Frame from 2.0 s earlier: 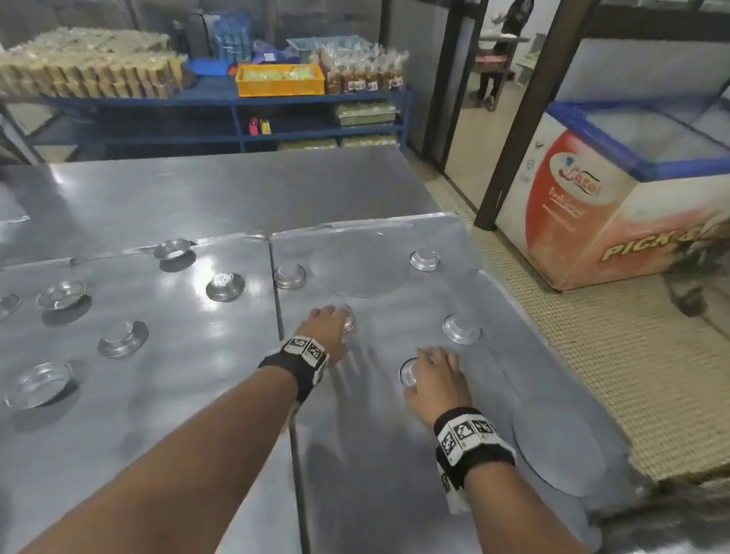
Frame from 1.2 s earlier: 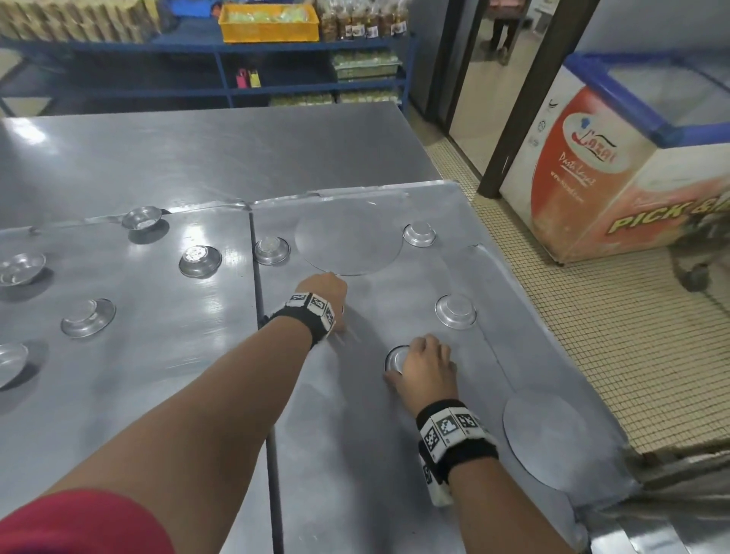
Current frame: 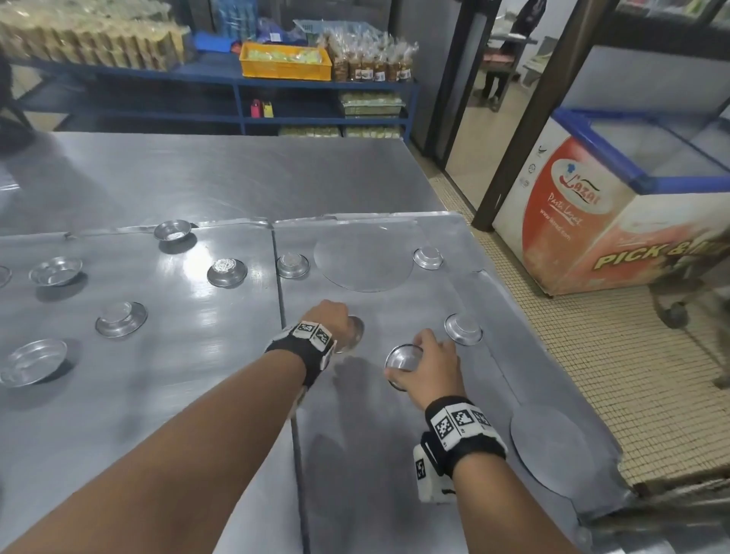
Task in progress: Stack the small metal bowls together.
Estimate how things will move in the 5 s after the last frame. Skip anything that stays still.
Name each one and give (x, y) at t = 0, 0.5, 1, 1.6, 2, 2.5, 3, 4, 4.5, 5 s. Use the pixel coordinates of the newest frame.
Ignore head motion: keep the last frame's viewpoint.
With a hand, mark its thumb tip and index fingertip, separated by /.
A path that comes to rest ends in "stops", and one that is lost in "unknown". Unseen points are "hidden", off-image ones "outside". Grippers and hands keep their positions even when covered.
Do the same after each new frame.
small metal bowl: (350, 332) (242, 394) (55, 527) outside outside outside outside outside outside outside
small metal bowl: (405, 366) (285, 383) (47, 512) outside hidden hidden hidden hidden hidden hidden
small metal bowl: (33, 362) (33, 362) (33, 362) (33, 362) (33, 362) (28, 364) (48, 359) outside hidden hidden
left hand: (348, 317)/(339, 318) (232, 405)/(251, 384) (65, 479)/(85, 481) outside outside outside outside outside outside outside
right hand: (387, 374)/(412, 349) (261, 407)/(293, 363) outside/(76, 481) outside outside outside outside/(15, 367) outside outside outside

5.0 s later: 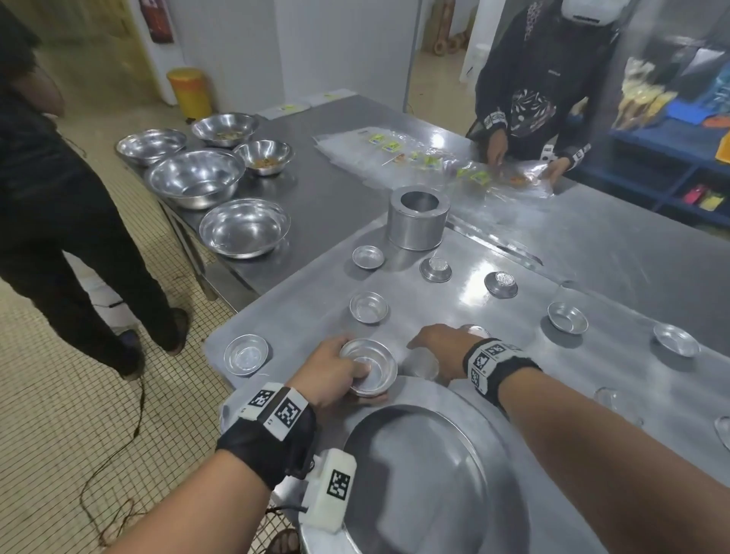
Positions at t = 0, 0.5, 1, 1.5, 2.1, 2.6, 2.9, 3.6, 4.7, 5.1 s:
small metal bowl: (367, 368) (370, 373) (357, 371) (312, 370) (278, 359) (275, 359) (276, 368) (269, 375) (202, 373) (177, 376)
small metal bowl: (420, 363) (424, 367) (403, 310) (321, 331) hidden hidden hidden hidden hidden hidden
small metal bowl: (350, 363) (350, 363) (350, 363) (350, 363) (350, 363) (350, 363) (346, 366) (294, 344) hidden hidden
left hand: (378, 373)/(375, 357) (370, 375)/(371, 357) (357, 376)/(359, 359) (310, 318)/(337, 337) (276, 360)/(283, 344) (272, 359)/(276, 347) (275, 364)/(278, 353) (271, 349)/(273, 357) (194, 380)/(201, 356) (171, 381)/(179, 360)
right hand: (439, 388)/(409, 348) (429, 377)/(424, 363) (393, 341)/(398, 290) (306, 368)/(332, 316) (290, 395)/(294, 334) (344, 374)/(338, 329) (343, 395)/(342, 351) (291, 370)/(283, 325) (230, 386)/(226, 343) (230, 386)/(237, 341)

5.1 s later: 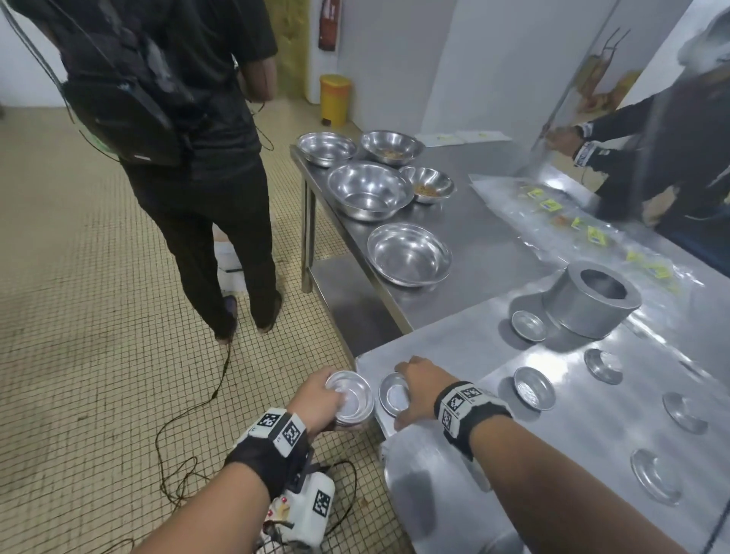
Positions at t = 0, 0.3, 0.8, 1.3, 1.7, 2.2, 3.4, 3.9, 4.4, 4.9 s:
small metal bowl: (349, 399) (346, 396) (347, 400) (364, 397) (419, 393) (477, 399) (487, 412) (517, 425) (561, 431) (604, 433)
small metal bowl: (396, 394) (392, 398) (393, 404) (398, 371) (418, 375) hidden hidden hidden hidden hidden
small metal bowl: (534, 387) (534, 387) (534, 387) (534, 387) (534, 387) (522, 390) (521, 383) (520, 396) (544, 419) hidden
left hand: (343, 401)/(353, 382) (341, 398)/(350, 381) (339, 404)/(349, 383) (368, 354)/(363, 375) (430, 377)/(424, 365) (480, 400)/(478, 382) (500, 412)/(485, 397) (538, 393)/(520, 404) (560, 434)/(566, 416) (607, 441)/(605, 424)
right hand: (391, 427)/(397, 376) (403, 400)/(401, 371) (413, 398)/(407, 386) (426, 377)/(420, 376) (451, 382)/(441, 375) (532, 397)/(526, 387) (571, 396)/(557, 384) (574, 416)/(559, 401) (599, 439)/(607, 425) (665, 467)/(674, 447)

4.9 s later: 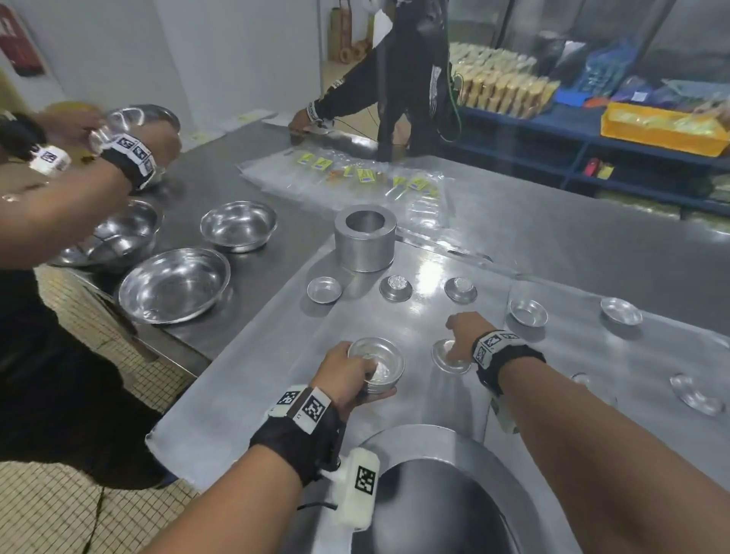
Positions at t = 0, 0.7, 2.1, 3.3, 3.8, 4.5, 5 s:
small metal bowl: (375, 364) (384, 371) (533, 463) (597, 451) (604, 466) outside outside
small metal bowl: (451, 355) (443, 348) (563, 456) hidden hidden hidden hidden
small metal bowl: (593, 387) (593, 387) (593, 387) (586, 389) (632, 393) (708, 544) outside
left hand: (376, 371)/(377, 354) (383, 378)/(385, 359) (534, 452)/(546, 430) (601, 459)/(587, 434) (608, 477)/(588, 445) (684, 526)/(683, 517) outside
right hand: (445, 351)/(450, 329) (444, 370)/(449, 331) (557, 476)/(579, 446) (588, 398)/(597, 379) (625, 411)/(643, 370) outside outside

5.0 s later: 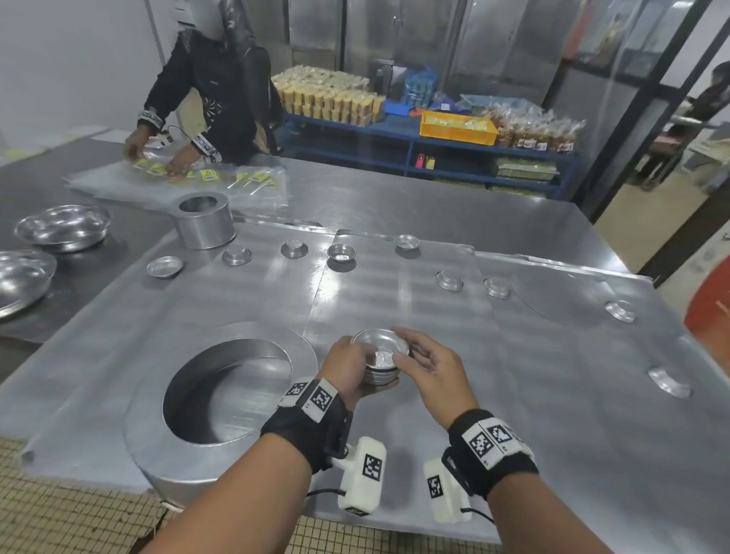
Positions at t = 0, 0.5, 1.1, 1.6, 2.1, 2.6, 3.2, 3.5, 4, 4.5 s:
small metal bowl: (379, 356) (425, 374) (464, 391) (462, 400) hidden hidden hidden hidden hidden hidden
small metal bowl: (620, 311) (620, 311) (620, 311) (620, 311) (620, 311) (620, 311) (629, 314) (627, 317) (643, 329) (662, 344)
small metal bowl: (670, 382) (670, 382) (670, 382) (670, 382) (670, 382) (670, 382) (674, 377) (673, 377) (684, 377) outside
left hand: (378, 354)/(380, 342) (409, 367)/(412, 358) (444, 387)/(444, 386) (440, 388)/(432, 390) (516, 366)/(506, 363) (604, 350)/(598, 342) (634, 319)/(630, 307) (627, 328)/(628, 312) (659, 332)/(649, 318) (678, 324)/(660, 334)
right hand: (396, 359)/(396, 332) (433, 376)/(427, 368) (461, 400)/(456, 389) (455, 401)/(456, 402) (530, 397)/(531, 396) (671, 390)/(670, 381) (661, 378)/(673, 373) (657, 380)/(671, 371) (664, 380)/(684, 365) (704, 376)/(729, 359)

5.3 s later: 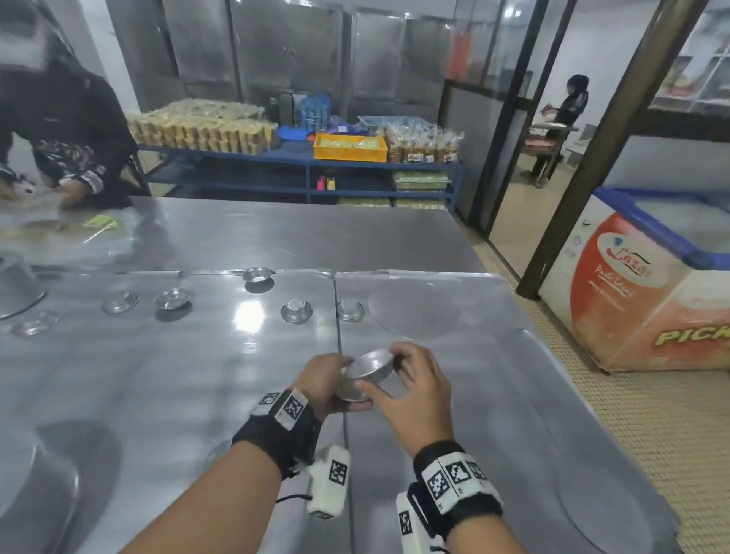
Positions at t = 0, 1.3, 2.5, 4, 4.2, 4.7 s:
small metal bowl: (351, 386) (248, 378) (278, 361) (215, 389) (217, 386) (221, 379)
small metal bowl: (350, 310) (350, 310) (346, 313) (214, 385) hidden hidden
left hand: (353, 366)/(364, 370) (243, 383)/(248, 370) (280, 365)/(279, 354) (212, 386)/(216, 374) (210, 390)/(214, 376) (217, 378)/(217, 368)
right hand: (359, 390)/(386, 353) (299, 386)/(299, 358) (342, 325)/(353, 301) (234, 412)/(234, 362) (260, 379)/(253, 350) (283, 326)/(290, 302)

